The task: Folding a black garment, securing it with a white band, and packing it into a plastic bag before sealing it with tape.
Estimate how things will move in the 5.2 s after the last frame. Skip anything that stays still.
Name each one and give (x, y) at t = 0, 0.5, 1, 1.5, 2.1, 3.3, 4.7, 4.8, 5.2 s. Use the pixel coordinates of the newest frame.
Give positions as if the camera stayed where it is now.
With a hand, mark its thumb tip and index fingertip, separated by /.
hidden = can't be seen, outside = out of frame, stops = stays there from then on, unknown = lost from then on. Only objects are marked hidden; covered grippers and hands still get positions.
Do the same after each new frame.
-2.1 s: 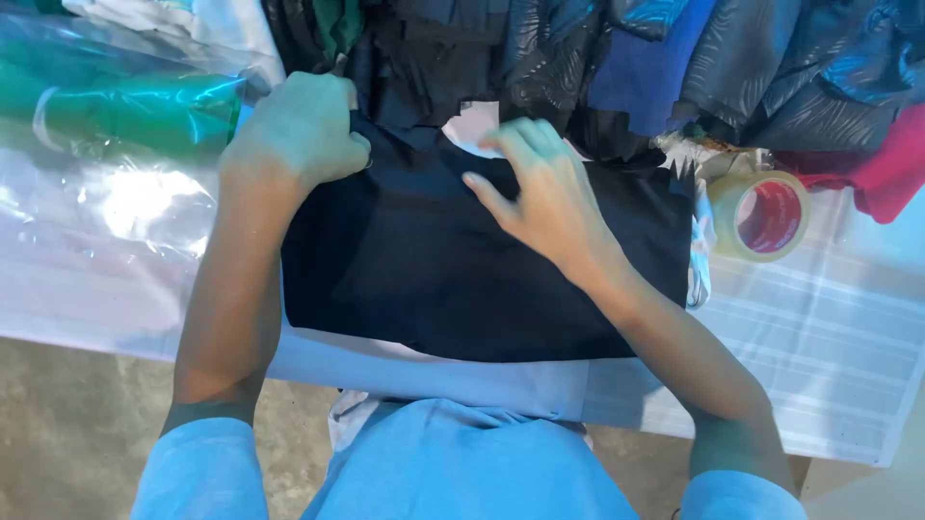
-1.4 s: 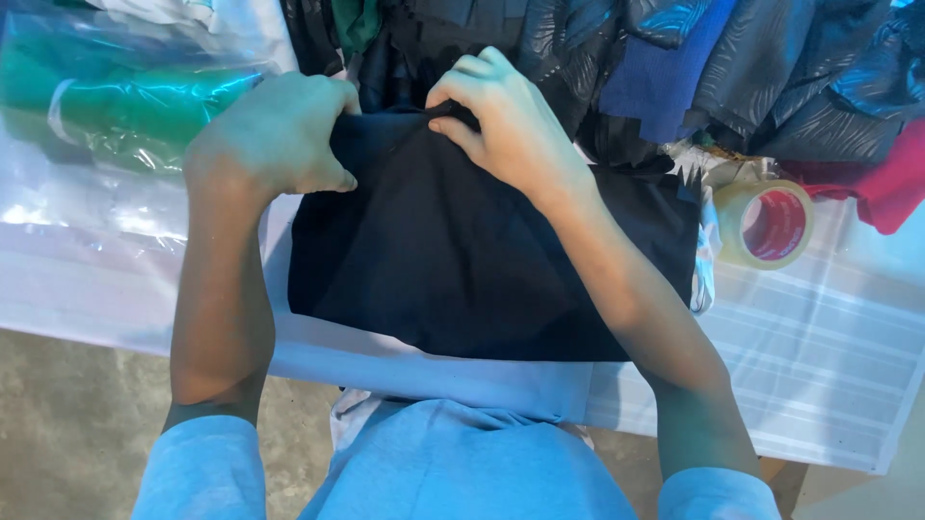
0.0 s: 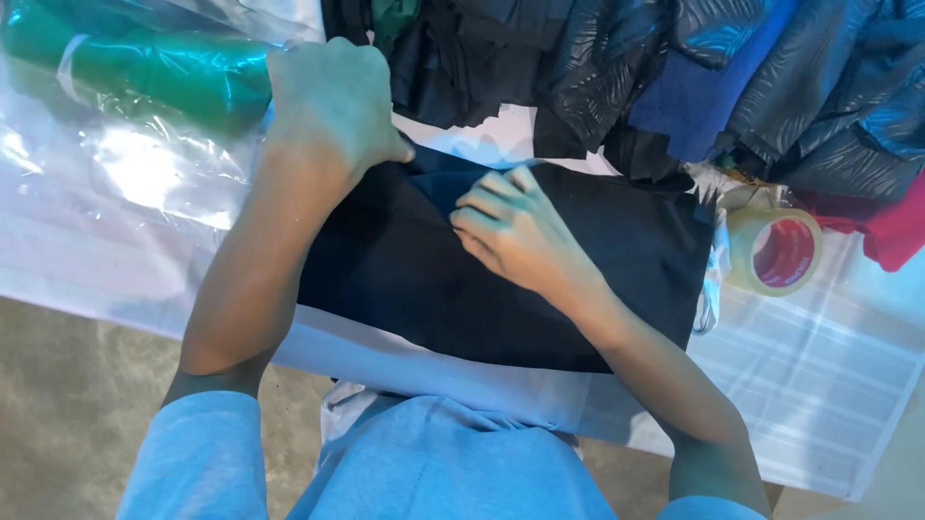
black garment: (484, 282) (504, 233) (488, 268) (470, 262) (481, 259) (477, 248) (468, 240) (468, 249) (475, 254)
left hand: (419, 149)/(365, 95) (363, 127)/(390, 45) (469, 209)/(484, 154) (421, 91)/(425, 76) (431, 121)/(442, 97) (334, 101)/(340, 76) (424, 176)/(385, 96) (425, 177)/(386, 96) (423, 191)/(400, 108)
right hand: (452, 232)/(453, 226) (429, 286)/(427, 274) (511, 159)/(536, 145) (474, 195)/(482, 181) (453, 136)/(436, 72) (462, 109)/(463, 100) (445, 229)/(493, 152) (459, 224)/(514, 154) (478, 227)/(528, 156)

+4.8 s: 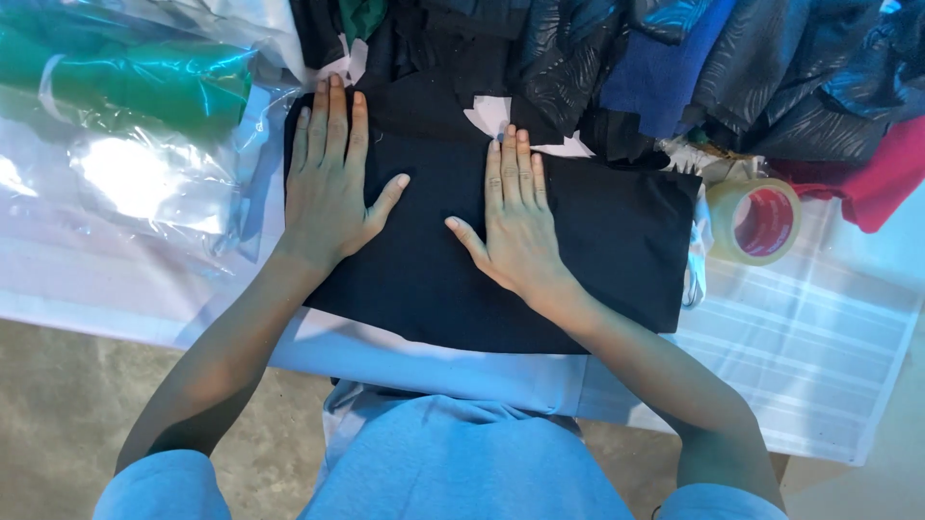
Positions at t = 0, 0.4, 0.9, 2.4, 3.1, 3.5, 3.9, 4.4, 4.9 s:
black garment: (455, 238) (461, 243) (467, 241) (528, 268) (533, 246) (561, 239) (564, 235) (501, 254) (496, 251)
left hand: (408, 171)/(363, 94) (406, 184)/(377, 103) (364, 197)/(329, 148) (431, 293)/(404, 257) (509, 368)/(516, 334) (455, 262)/(418, 229) (428, 250)/(411, 207) (398, 256)/(381, 232) (399, 217)/(383, 190)
right hand: (445, 215)/(493, 142) (463, 216)/(506, 143) (465, 219)/(484, 165) (475, 160)/(477, 166) (522, 172)/(544, 176) (461, 205)/(489, 136) (452, 221)/(473, 147) (502, 173)/(515, 144) (556, 168)/(565, 157)

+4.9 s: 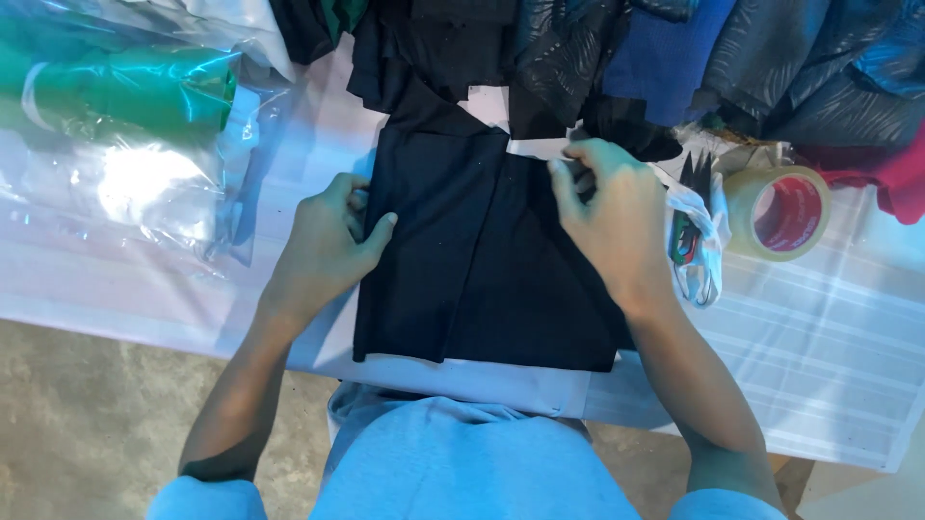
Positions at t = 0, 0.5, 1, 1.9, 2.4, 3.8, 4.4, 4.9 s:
black garment: (491, 253) (539, 297) (540, 261) (545, 266) (546, 264) (557, 272) stops
white fabric band: (705, 243) (705, 243) (705, 243) (705, 243) (705, 243) (705, 171) (724, 231) (724, 231)
left hand: (391, 219)/(374, 191) (517, 252)/(506, 201) (492, 238)/(469, 197) (518, 226)/(515, 180) (562, 226)/(574, 164) (603, 202)/(635, 170) (606, 205)/(625, 199) (606, 228)/(648, 184)
right hand: (554, 164)/(563, 152) (493, 192)/(506, 186) (542, 178)/(542, 198) (564, 186)/(590, 162) (603, 184)/(617, 178) (674, 195)/(685, 184) (616, 266)/(625, 179) (640, 242)/(643, 192)

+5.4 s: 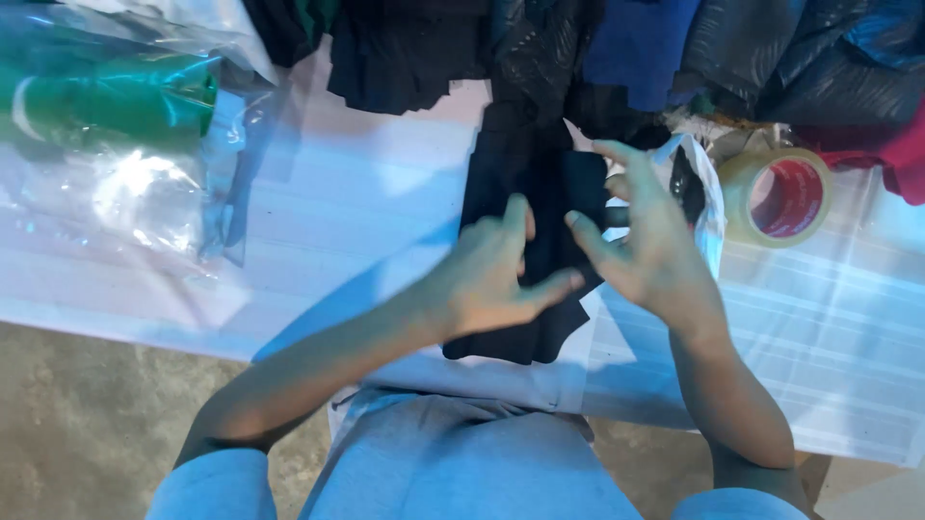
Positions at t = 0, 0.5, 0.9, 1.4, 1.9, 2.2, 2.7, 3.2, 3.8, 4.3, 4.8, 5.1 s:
black garment: (538, 238) (509, 235) (514, 235) (517, 238) (513, 237) (520, 235) (502, 232) (509, 233) (505, 242) (512, 271) (497, 218) (495, 214)
left hand: (580, 283)/(535, 238) (530, 276)/(502, 216) (525, 281)/(504, 213) (492, 267)/(525, 217) (494, 272)/(491, 266) (519, 277)/(521, 244) (518, 183)/(489, 91) (509, 178)/(516, 128) (492, 194)/(506, 188) (488, 314)/(488, 311) (475, 159)/(456, 107) (491, 179)/(497, 153)
right hand: (572, 216)/(588, 147) (524, 240)/(526, 168) (549, 239)/(552, 164) (551, 289)/(557, 246) (510, 349)/(491, 334) (566, 162)/(579, 144) (532, 175)/(542, 170) (532, 190)/(553, 132) (543, 196)/(545, 178) (547, 312)/(539, 304) (523, 211)/(549, 143) (534, 184)/(528, 155)

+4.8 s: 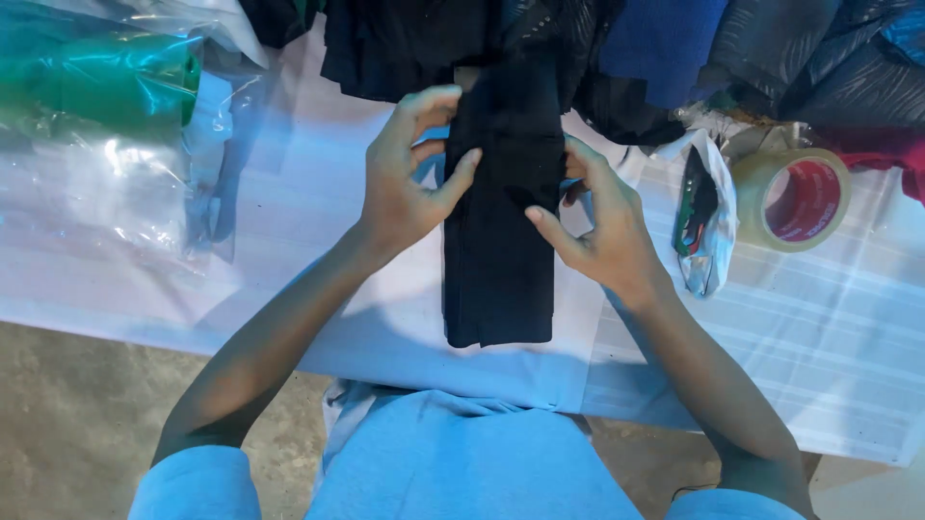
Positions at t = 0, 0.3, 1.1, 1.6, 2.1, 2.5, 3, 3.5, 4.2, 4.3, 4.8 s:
black garment: (502, 217) (500, 213) (486, 257) (482, 257) (485, 278) (485, 297) (484, 231) (491, 186) (473, 212) (473, 214) (465, 202)
left hand: (479, 153)/(460, 97) (495, 175)/(503, 147) (487, 228)/(493, 165) (476, 234)/(459, 150) (486, 243)/(488, 165) (471, 260)/(488, 207) (468, 161)/(460, 116) (486, 136)/(474, 80) (447, 314)/(465, 305) (452, 323)/(459, 313) (451, 258)/(443, 207)
right hand: (529, 210)/(559, 138) (542, 183)/(536, 152) (507, 235)/(508, 179) (508, 223)/(510, 167) (504, 249)/(498, 182) (520, 247)/(508, 223) (534, 148)/(525, 130) (532, 139)/(557, 83) (509, 300)/(511, 300) (506, 306)/(506, 305) (508, 252)/(528, 201)

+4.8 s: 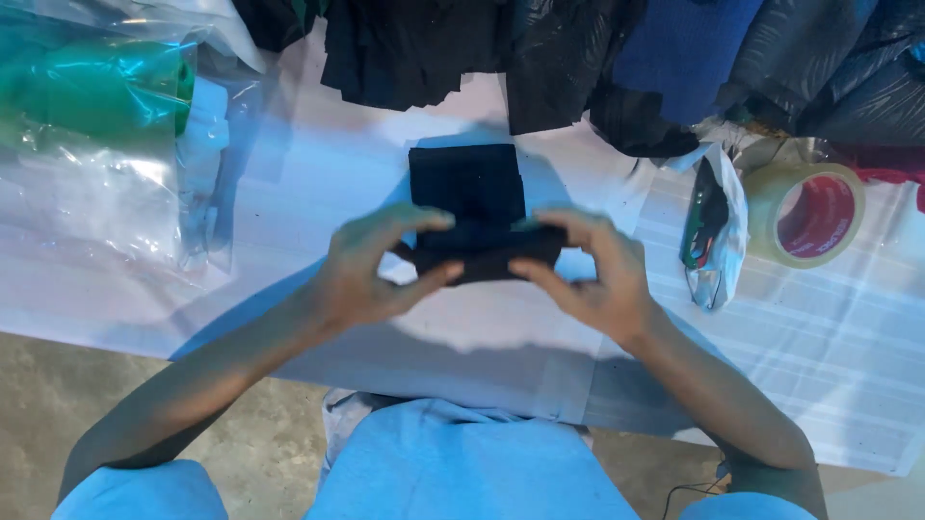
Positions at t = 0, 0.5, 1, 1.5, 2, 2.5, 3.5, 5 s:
black garment: (471, 214) (471, 197) (457, 202) (472, 203) (474, 197) (472, 220) (498, 200) (548, 268)
left hand: (456, 270)/(449, 220) (445, 169)/(420, 142) (442, 151)/(416, 100) (490, 238)/(473, 135) (464, 208)/(433, 153) (459, 237)/(460, 200) (476, 269)/(506, 224) (484, 192)/(470, 139)
right hand: (514, 264)/(537, 214) (500, 152)/(512, 113) (418, 271)/(450, 138) (446, 273)/(480, 135) (485, 207)/(538, 167) (501, 240)/(519, 202) (512, 239)/(520, 215) (698, 191)/(702, 176)

